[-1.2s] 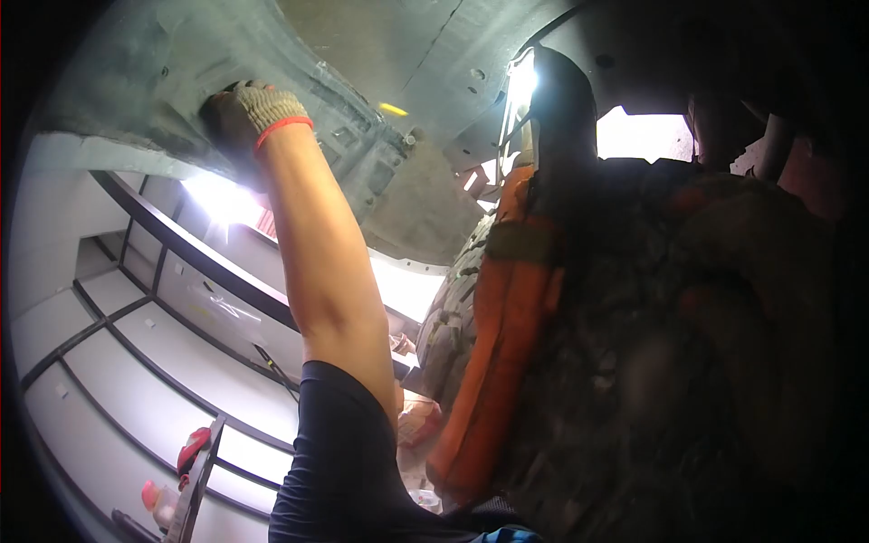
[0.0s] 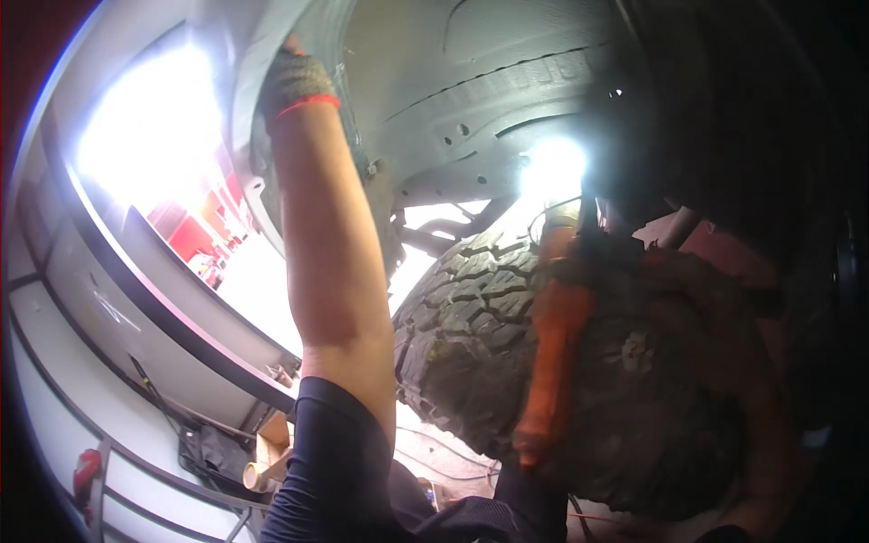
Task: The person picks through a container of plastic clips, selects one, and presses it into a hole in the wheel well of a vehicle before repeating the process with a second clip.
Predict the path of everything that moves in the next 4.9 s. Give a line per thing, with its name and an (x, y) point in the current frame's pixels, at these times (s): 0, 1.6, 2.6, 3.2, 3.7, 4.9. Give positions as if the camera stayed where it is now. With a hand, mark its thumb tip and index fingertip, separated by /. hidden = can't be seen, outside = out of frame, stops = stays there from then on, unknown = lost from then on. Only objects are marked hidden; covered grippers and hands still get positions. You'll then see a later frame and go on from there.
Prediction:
cream container of assorted plastic clips: hidden hidden (393, 503) (393, 503) (390, 509) (418, 511)
left hand: (280, 37)/(283, 38) (342, 206)/(351, 173) (414, 475)/(424, 468) (417, 511)/(419, 510) (395, 467)/(397, 465) (406, 507)/(403, 505)
right hand: (661, 308)/(653, 268) (743, 287)/(744, 245) (424, 479)/(426, 451) (464, 470)/(475, 455) (441, 473)/(446, 456) (434, 441)/(441, 433)

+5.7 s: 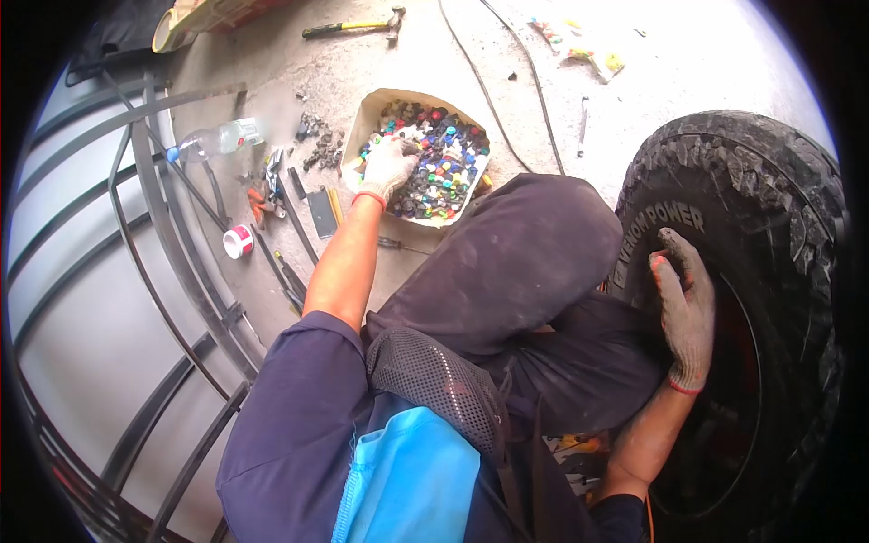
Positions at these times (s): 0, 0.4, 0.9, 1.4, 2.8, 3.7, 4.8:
left hand: (415, 156)/(413, 146) (412, 149)/(410, 143) (392, 154)/(394, 149) (390, 134)/(389, 126) (417, 133)/(416, 126) (417, 129)/(424, 116) (424, 140)/(430, 126)

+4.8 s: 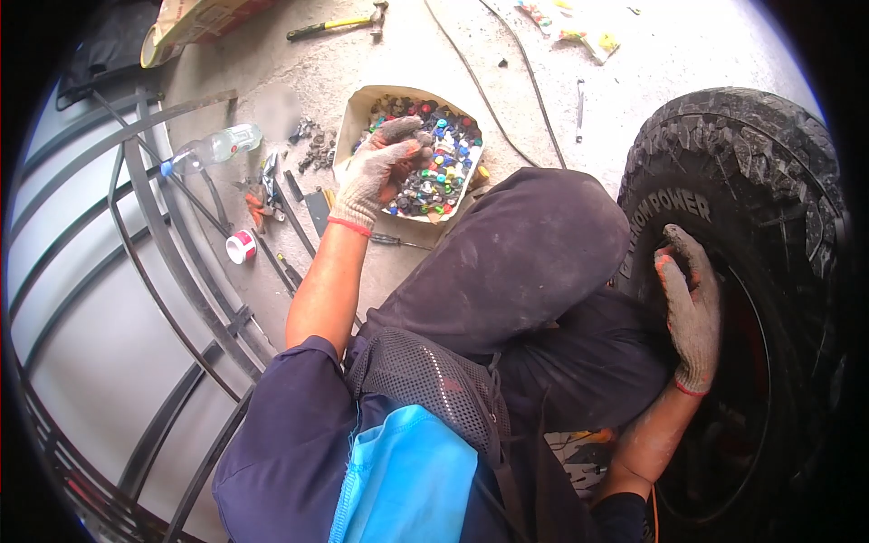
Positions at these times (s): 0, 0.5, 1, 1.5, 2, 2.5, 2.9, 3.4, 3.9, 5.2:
small black plastic clip: (422, 144) (478, 241) (470, 273) (539, 279) (533, 258) (527, 259) (527, 256) (524, 256) (524, 254) (517, 247)
left hand: (410, 137)/(416, 121) (462, 237)/(464, 223) (467, 285)/(482, 262) (401, 174)/(399, 162) (424, 188)/(412, 160) (412, 188)/(395, 160) (415, 194)/(408, 170) (425, 192)/(418, 168) (404, 173)/(394, 155) (380, 149)/(371, 142)
right hand: (664, 253)/(668, 232) (552, 283)/(548, 240) (489, 292)/(476, 262) (536, 285)/(549, 271) (530, 267)/(543, 246) (520, 269)/(535, 250) (521, 267)/(536, 246) (521, 267)/(536, 245) (521, 266)/(534, 245) (515, 258)/(527, 236)

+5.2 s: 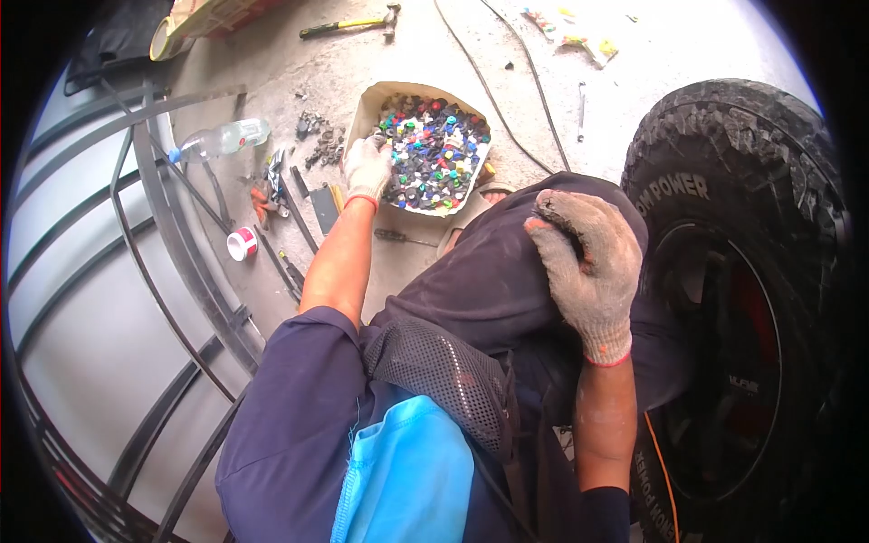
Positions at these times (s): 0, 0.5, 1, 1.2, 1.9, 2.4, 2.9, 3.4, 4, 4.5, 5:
left hand: (390, 145)/(380, 138) (384, 140)/(378, 137) (376, 130)/(382, 127) (384, 132)/(390, 128) (378, 140)/(375, 131) (400, 143)/(393, 133) (425, 172)/(414, 155) (405, 150)/(399, 143) (406, 160)/(407, 144) (428, 154)/(425, 136) (461, 172)/(458, 148)

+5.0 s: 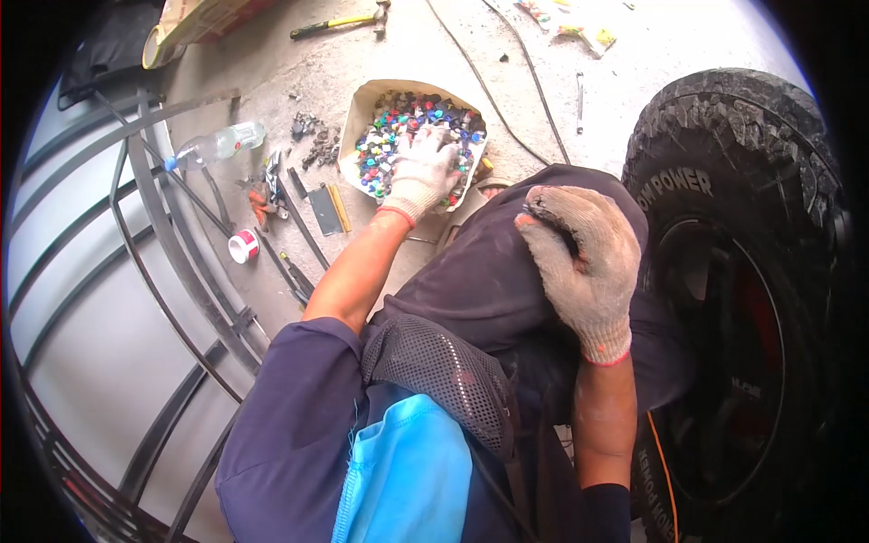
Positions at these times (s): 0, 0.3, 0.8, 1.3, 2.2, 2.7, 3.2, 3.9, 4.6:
left hand: (457, 169)/(454, 144) (430, 162)/(417, 140) (416, 143)/(404, 124) (407, 153)/(381, 130) (427, 154)/(422, 140) (417, 152)/(409, 146) (425, 153)/(413, 144) (392, 142)/(388, 138) (429, 145)/(423, 140)

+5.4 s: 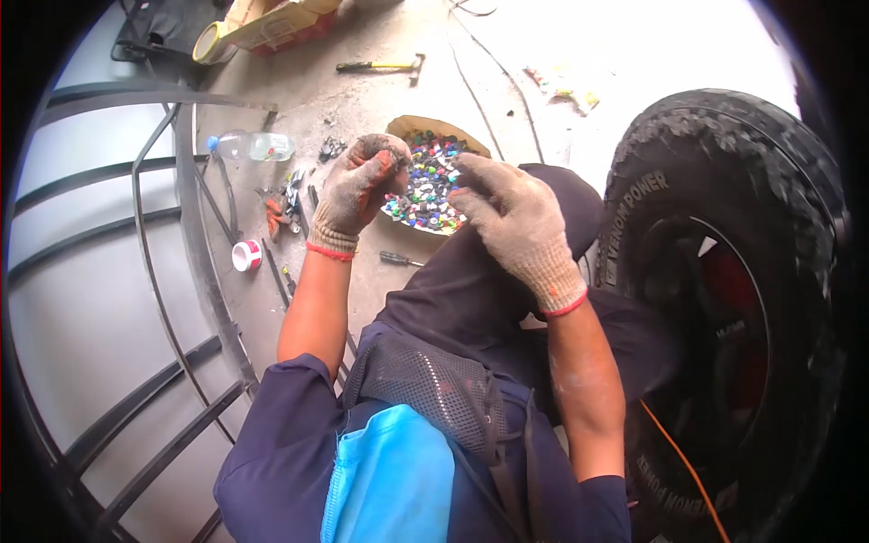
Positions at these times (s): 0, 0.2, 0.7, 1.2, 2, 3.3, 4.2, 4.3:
small black plastic clip: (460, 182) (464, 209) (577, 329) (585, 365) (579, 353) (578, 291) (575, 249) (575, 244)
small black plastic clip: (396, 157) (458, 191) (556, 307) (576, 353) (569, 342) (568, 287) (565, 244) (565, 240)
left hand: (385, 150)/(400, 148) (449, 190)/(461, 179) (531, 299)/(561, 273) (554, 346)/(578, 315) (551, 334)/(578, 292) (557, 294)/(571, 269) (559, 252)/(574, 220) (558, 250)/(571, 220)
right hand: (456, 196)/(463, 160) (469, 225)/(475, 191) (564, 337)/(589, 318) (581, 373)/(604, 359) (571, 360)/(596, 344) (564, 295)/(577, 277) (570, 254)/(582, 235) (567, 251)/(579, 232)

